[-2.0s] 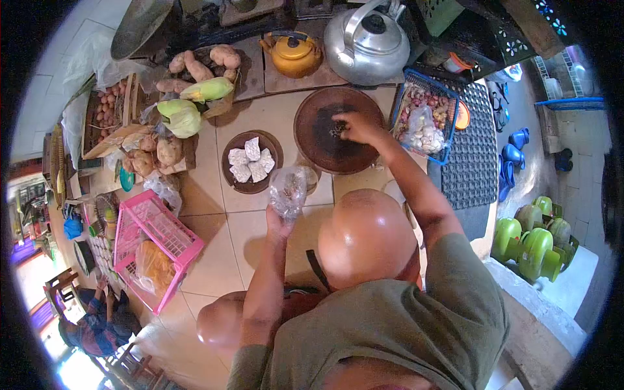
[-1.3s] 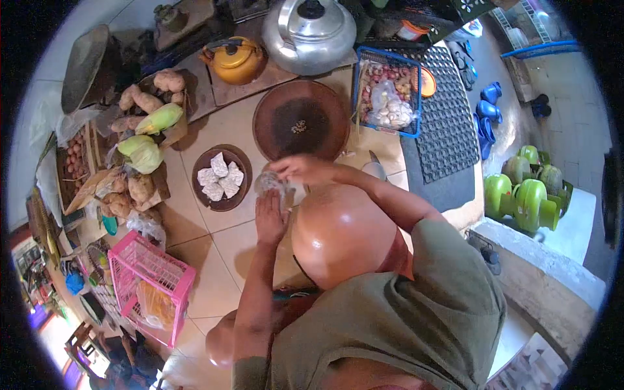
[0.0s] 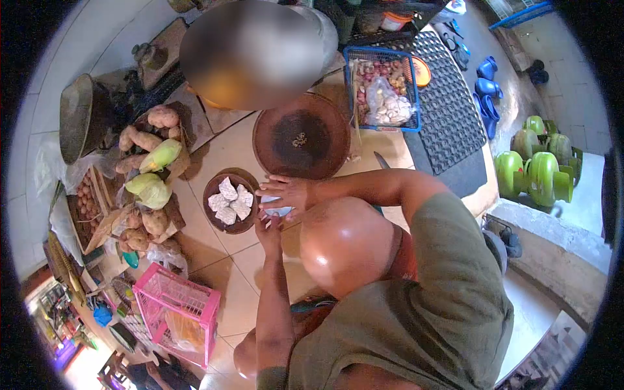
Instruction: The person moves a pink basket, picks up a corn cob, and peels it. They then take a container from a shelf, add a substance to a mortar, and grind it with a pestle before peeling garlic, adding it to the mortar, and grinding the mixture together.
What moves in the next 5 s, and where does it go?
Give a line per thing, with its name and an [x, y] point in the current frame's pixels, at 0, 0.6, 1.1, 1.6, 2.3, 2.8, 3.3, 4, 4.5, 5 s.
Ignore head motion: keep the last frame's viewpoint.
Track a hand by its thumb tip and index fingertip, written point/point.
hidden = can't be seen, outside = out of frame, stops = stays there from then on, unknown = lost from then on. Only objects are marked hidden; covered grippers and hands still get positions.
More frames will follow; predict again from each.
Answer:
dark stone pestle: [509, 240] [509, 240] [512, 241] [525, 216] [291, 136] [290, 137] [292, 142] [282, 141] [288, 145] [288, 131]
left hand: [275, 214]/[266, 208] [250, 224]/[248, 219] [212, 216]/[215, 211] [251, 206]/[253, 197] [301, 174]/[305, 174] [301, 172]/[298, 169] [303, 176]/[299, 171] [302, 173]/[302, 169] [303, 173]/[299, 166] [302, 175]/[297, 167]
right hand: [289, 217]/[262, 205] [447, 166]/[454, 151] [512, 241]/[522, 242] [527, 210]/[525, 205] [292, 138]/[289, 122] [289, 137]/[287, 117] [295, 148]/[292, 127] [282, 146]/[278, 129] [289, 149]/[285, 131] [278, 131]/[281, 123]

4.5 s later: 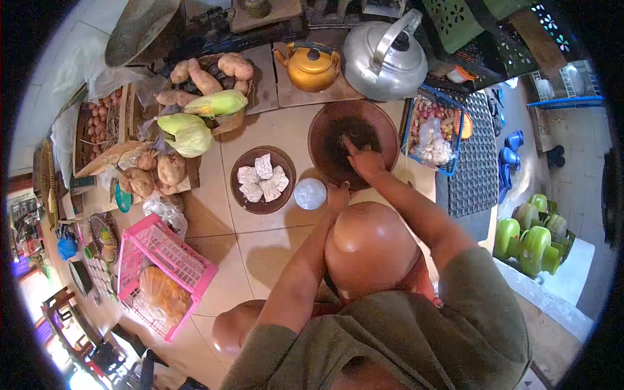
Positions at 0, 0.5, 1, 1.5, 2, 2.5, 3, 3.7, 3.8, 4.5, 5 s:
dark stone pestle: [350, 147] [358, 136] [356, 155] [357, 147] [348, 147] [356, 150] [351, 137] [352, 134] [354, 152] [358, 158] [352, 142]
right hand: [348, 152]/[349, 134] [347, 132]/[348, 126] [350, 160]/[348, 142] [355, 147]/[351, 129] [343, 149]/[341, 131] [350, 160]/[350, 140] [342, 137]/[336, 124] [346, 137]/[343, 129] [348, 158]/[346, 142] [354, 161]/[349, 145] [349, 144]/[348, 125]

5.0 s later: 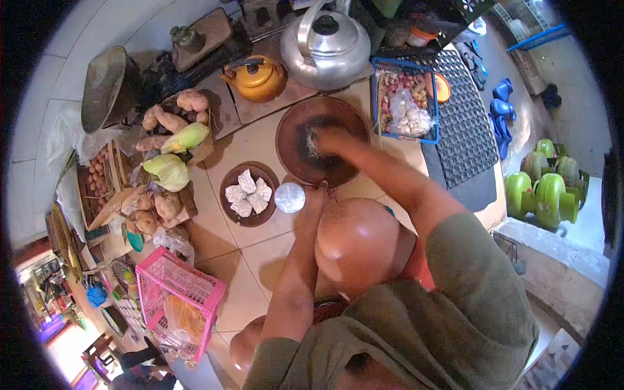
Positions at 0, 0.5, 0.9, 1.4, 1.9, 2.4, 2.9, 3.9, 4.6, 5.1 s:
garlic clove: hidden hidden hidden hidden hidden hidden [346, 132] [335, 160] [346, 154] [350, 159]
wooden-handled kitchen knife: [403, 171] [403, 171] [403, 171] [403, 171] [403, 171] [403, 171] [403, 171] [403, 172] [370, 148] [356, 157]
left hand: [327, 183]/[323, 177] [327, 179]/[323, 172] [330, 178]/[333, 178] [329, 204]/[332, 203] [331, 203]/[334, 204] [331, 191]/[332, 189] [340, 142]/[337, 132] [333, 161]/[333, 158] [348, 154]/[348, 151] [352, 155]/[351, 156]
right hand: [316, 140]/[313, 122] [318, 140]/[313, 130] [316, 151]/[307, 136] [350, 101]/[347, 97] [399, 71]/[397, 68] [389, 75]/[391, 72] [350, 137]/[347, 129] [400, 173]/[403, 164] [380, 164]/[377, 145] [370, 164]/[361, 155]

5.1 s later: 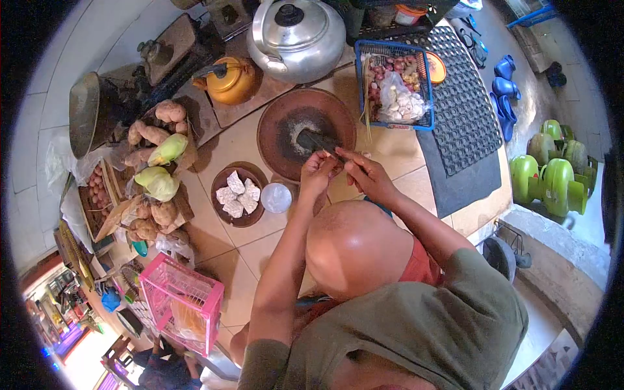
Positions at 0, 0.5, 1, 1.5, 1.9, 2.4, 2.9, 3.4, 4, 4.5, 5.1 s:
garlic clove: [329, 158] [333, 153] [344, 158] [343, 159] [338, 157] [331, 157] [295, 144] stops
garlic clove: hidden hidden hidden hidden hidden hidden [317, 159] [333, 164] [346, 159] [339, 159] [347, 162]
wooden-handled kitchen knife: [336, 155] [345, 155] [374, 152] [353, 152] [355, 163] [371, 149] [361, 161] [347, 170] [346, 158] [341, 155] [366, 169]
left hand: [332, 153]/[331, 154] [337, 155]/[335, 151] [349, 157]/[346, 154] [345, 156]/[346, 154] [342, 156]/[340, 147] [332, 155]/[329, 148] [322, 156]/[323, 151] [332, 167]/[329, 160] [343, 159]/[340, 159] [337, 157]/[338, 154] [345, 160]/[345, 157]
right hand: [349, 164]/[340, 152] [355, 159]/[343, 153] [380, 161]/[377, 151] [368, 160]/[354, 157] [360, 165]/[349, 157] [378, 157]/[370, 151] [369, 162]/[361, 149] [354, 173]/[341, 163] [358, 162]/[349, 160] [354, 160]/[346, 157] [367, 171]/[360, 158]

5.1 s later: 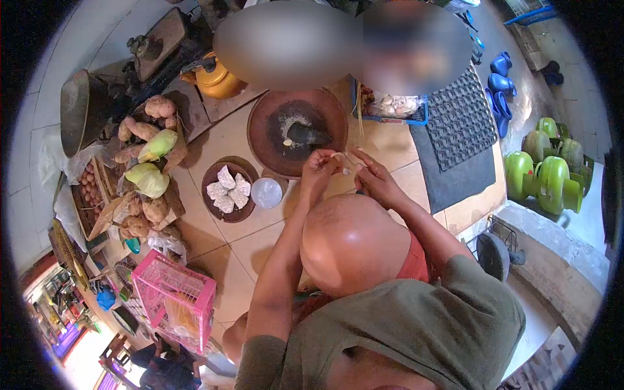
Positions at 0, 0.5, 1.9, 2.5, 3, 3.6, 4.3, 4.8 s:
small clear plastic jar: [266, 193] [266, 193] [266, 193] [266, 193] [269, 192] [297, 198] [385, 15] [377, 8]
round translucent lid: [266, 192] [266, 192] [266, 192] [267, 193] [268, 193] [295, 201] [380, 13] hidden
garlic clove: [338, 156] [345, 151] [288, 143] stops
wooden-handled kitchen knife: [357, 164] [351, 147] [446, 153] [443, 187] stops
left hand: [336, 154]/[336, 151] [333, 152]/[333, 149] [287, 167]/[288, 161] [257, 175]/[258, 171] [274, 196]/[264, 187] [299, 201]/[287, 186] [313, 184]/[301, 158] [311, 183]/[296, 167]
right hand: [358, 166]/[352, 153] [351, 158]/[343, 152] [438, 157]/[454, 144] [386, 156]/[386, 144] [323, 116]/[323, 103] [304, 195]/[294, 177] [398, 10]/[394, 11] [361, 5]/outside

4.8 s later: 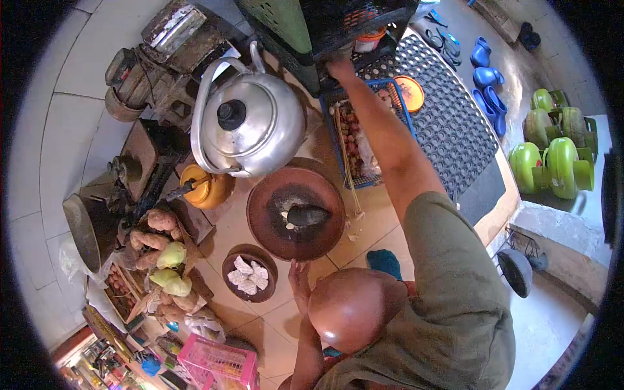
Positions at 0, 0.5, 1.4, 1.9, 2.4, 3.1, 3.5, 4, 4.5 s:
blue basket of shallots and garlic: [365, 135] [365, 135] hidden outside outside outside outside hidden hidden
corn cob with loose green husk: [171, 282] [171, 282] [171, 282] [171, 282] [164, 280] [173, 344] [185, 357] [187, 362] [190, 354]
left hand: [318, 273]/[301, 259] [307, 274]/[298, 260] [281, 304]/[275, 295] [262, 313]/[252, 304] [163, 277]/[154, 294] [186, 368]/[170, 357] [183, 374]/[178, 365] [186, 384]/[183, 376] [192, 374]/[184, 361]
right hand: [320, 55]/[331, 43] [394, 179]/[390, 181] [554, 68]/[543, 72] outside [410, 175]/[404, 152] [178, 362]/[179, 348] [167, 360]/[166, 352] [171, 381]/[170, 370] [169, 364]/[173, 357]

